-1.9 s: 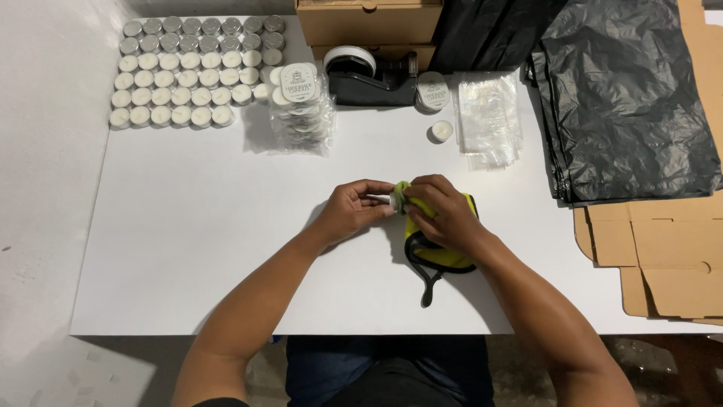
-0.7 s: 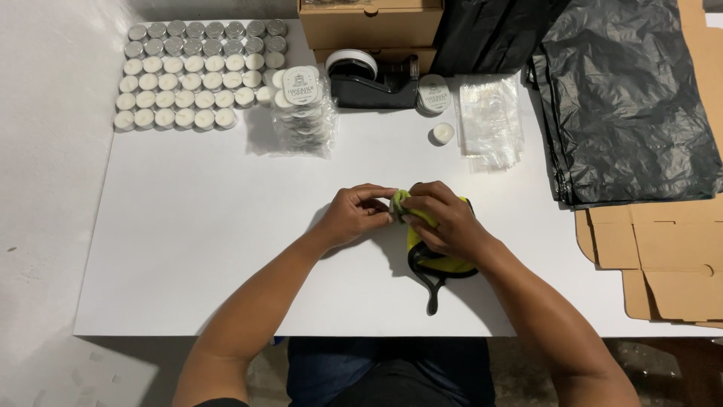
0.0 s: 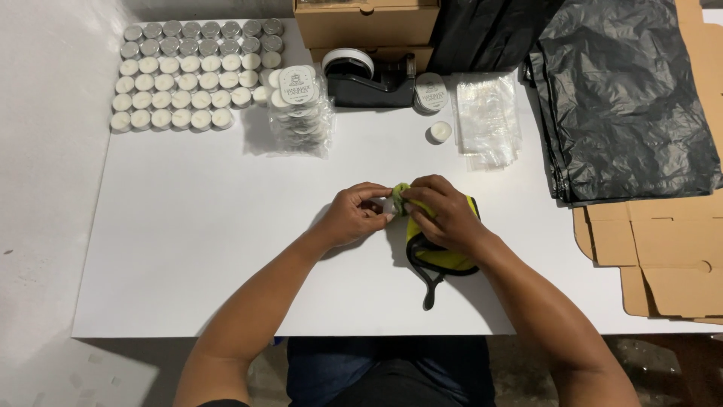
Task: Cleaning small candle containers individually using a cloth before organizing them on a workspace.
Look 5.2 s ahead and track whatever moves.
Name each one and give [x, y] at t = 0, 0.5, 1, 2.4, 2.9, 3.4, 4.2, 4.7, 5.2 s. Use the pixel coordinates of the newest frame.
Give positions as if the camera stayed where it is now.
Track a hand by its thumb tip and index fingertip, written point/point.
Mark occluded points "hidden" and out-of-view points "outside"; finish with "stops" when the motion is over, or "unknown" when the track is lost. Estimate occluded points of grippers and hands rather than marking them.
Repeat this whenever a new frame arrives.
left hand: [391, 221]/[395, 193] [394, 227]/[392, 196] [398, 228]/[398, 195] [398, 226]/[393, 193] [390, 225]/[395, 189] [395, 233]/[396, 194] [396, 222]/[393, 182] [396, 206]/[399, 183] [391, 201]/[391, 177]
right hand: [410, 205]/[403, 195] [410, 215]/[401, 209] [410, 214]/[401, 207] [410, 209]/[403, 203] [411, 216]/[403, 211] [409, 217]/[402, 214] [407, 204]/[397, 195] [409, 212]/[404, 199] [406, 216]/[401, 208]

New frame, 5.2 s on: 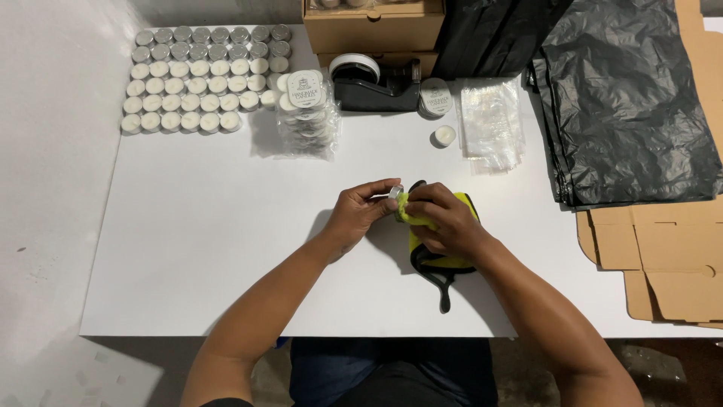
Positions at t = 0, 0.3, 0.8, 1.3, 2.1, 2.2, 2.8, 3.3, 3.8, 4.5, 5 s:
yellow cloth with black trim: [441, 237] [434, 233] [436, 237] [433, 235] [434, 241] [445, 235] [467, 230] [468, 230] [467, 229] [462, 233] [453, 228]
white tealight candle in metal cup: [395, 194] [396, 194] [393, 193] [397, 198] [399, 198] [400, 199] [407, 149] [419, 139] stops
white tealight candle in metal cup: [229, 121] [229, 121] [229, 121] [229, 121] [229, 121] [229, 121] [229, 121] [229, 121] [228, 121] [317, 183] [395, 199]
left hand: [397, 203]/[397, 180] [401, 206]/[396, 182] [398, 206]/[392, 182] [403, 210]/[398, 187] [402, 209]/[397, 188] [403, 211]/[400, 190] [416, 162]/[412, 132] [403, 187]/[397, 171] [253, 139]/[236, 123] [321, 195]/[322, 189] [398, 215]/[398, 190]
right hand: [411, 218]/[407, 210] [414, 209]/[408, 200] [410, 218]/[404, 210] [413, 210]/[410, 199] [415, 214]/[409, 203] [422, 207]/[415, 196] [443, 200]/[438, 189] [439, 201]/[437, 190] [437, 200]/[435, 189] [431, 206]/[428, 192] [424, 200]/[423, 187]

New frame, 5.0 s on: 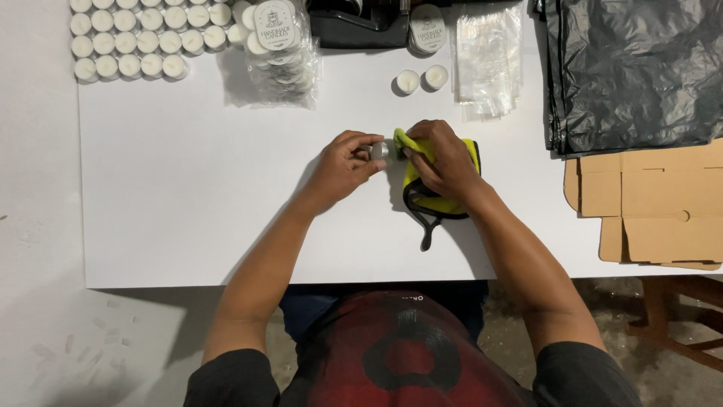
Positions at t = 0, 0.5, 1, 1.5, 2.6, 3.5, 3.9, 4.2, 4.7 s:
right hand: [410, 150]/[410, 136] [402, 161]/[395, 149] [401, 171]/[394, 159] [410, 155]/[410, 141] [415, 159]/[405, 156] [406, 159]/[400, 151] [405, 161]/[401, 150] [406, 157]/[402, 147] [399, 174]/[391, 165]

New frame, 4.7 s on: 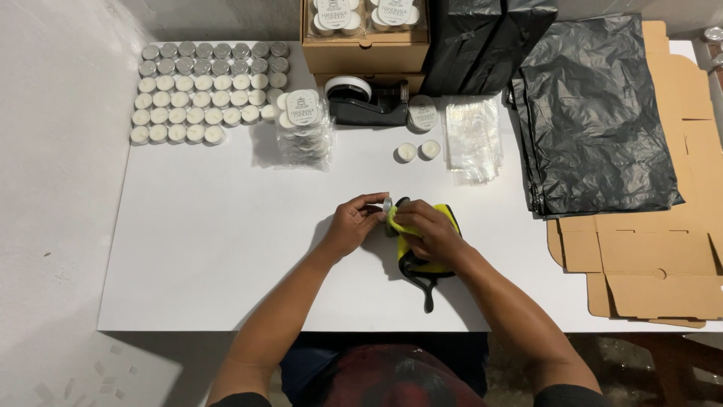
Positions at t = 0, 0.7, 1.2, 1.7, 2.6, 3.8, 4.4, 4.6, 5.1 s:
left hand: [386, 215]/[387, 196] [388, 218]/[389, 198] [391, 224]/[391, 203] [386, 217]/[391, 199] [388, 231]/[388, 205] [386, 233]/[389, 207] [386, 228]/[391, 203] [386, 229]/[392, 201] [392, 231]/[393, 207]
right hand: [400, 228]/[393, 220] [401, 226]/[395, 220] [408, 212]/[405, 206] [401, 223]/[397, 219] [401, 221]/[393, 216] [400, 228]/[390, 224] [398, 227]/[389, 222] [401, 218]/[391, 212] [400, 226]/[389, 223]

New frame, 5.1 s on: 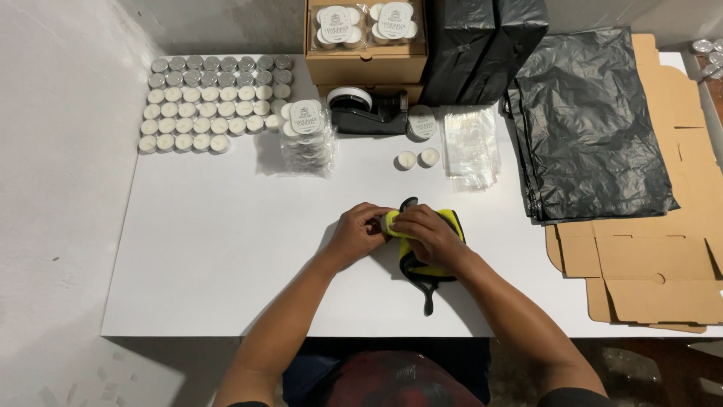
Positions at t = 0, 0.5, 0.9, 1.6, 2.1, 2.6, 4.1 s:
left hand: [392, 236]/[393, 212] [390, 233]/[391, 207] [390, 234]/[392, 207] [392, 228]/[386, 200] [385, 225]/[390, 204] [391, 230]/[390, 201] [383, 217]/[392, 204]
right hand: [400, 231]/[390, 227] [403, 221]/[392, 217] [403, 220]/[390, 216] [401, 222]/[389, 217] [401, 223]/[390, 219] [400, 217]/[390, 212] [399, 228]/[390, 225]

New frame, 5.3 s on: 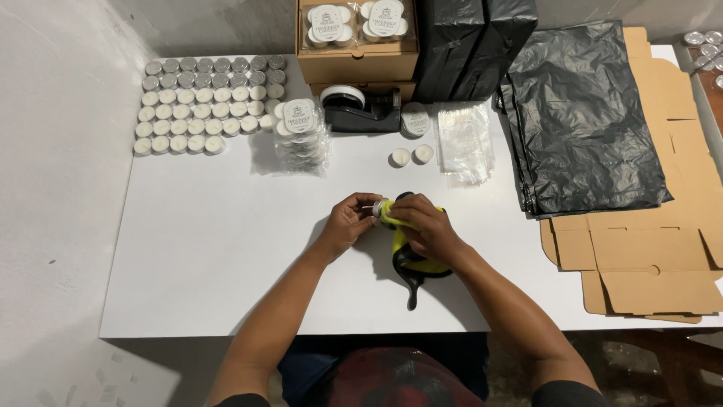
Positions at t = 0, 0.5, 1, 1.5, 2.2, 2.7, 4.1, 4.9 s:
left hand: [381, 220]/[380, 197] [378, 210]/[374, 202] [379, 208]/[371, 203] [376, 208]/[365, 202] [379, 212]/[374, 194] [370, 209]/[378, 195] [382, 230]/[383, 203] [386, 237]/[385, 209]
right hand: [397, 219]/[390, 215] [396, 214]/[388, 210] [397, 208]/[389, 204] [387, 224]/[387, 214] [402, 209]/[398, 200] [394, 222]/[390, 216] [394, 224]/[386, 217] [400, 212]/[389, 207]

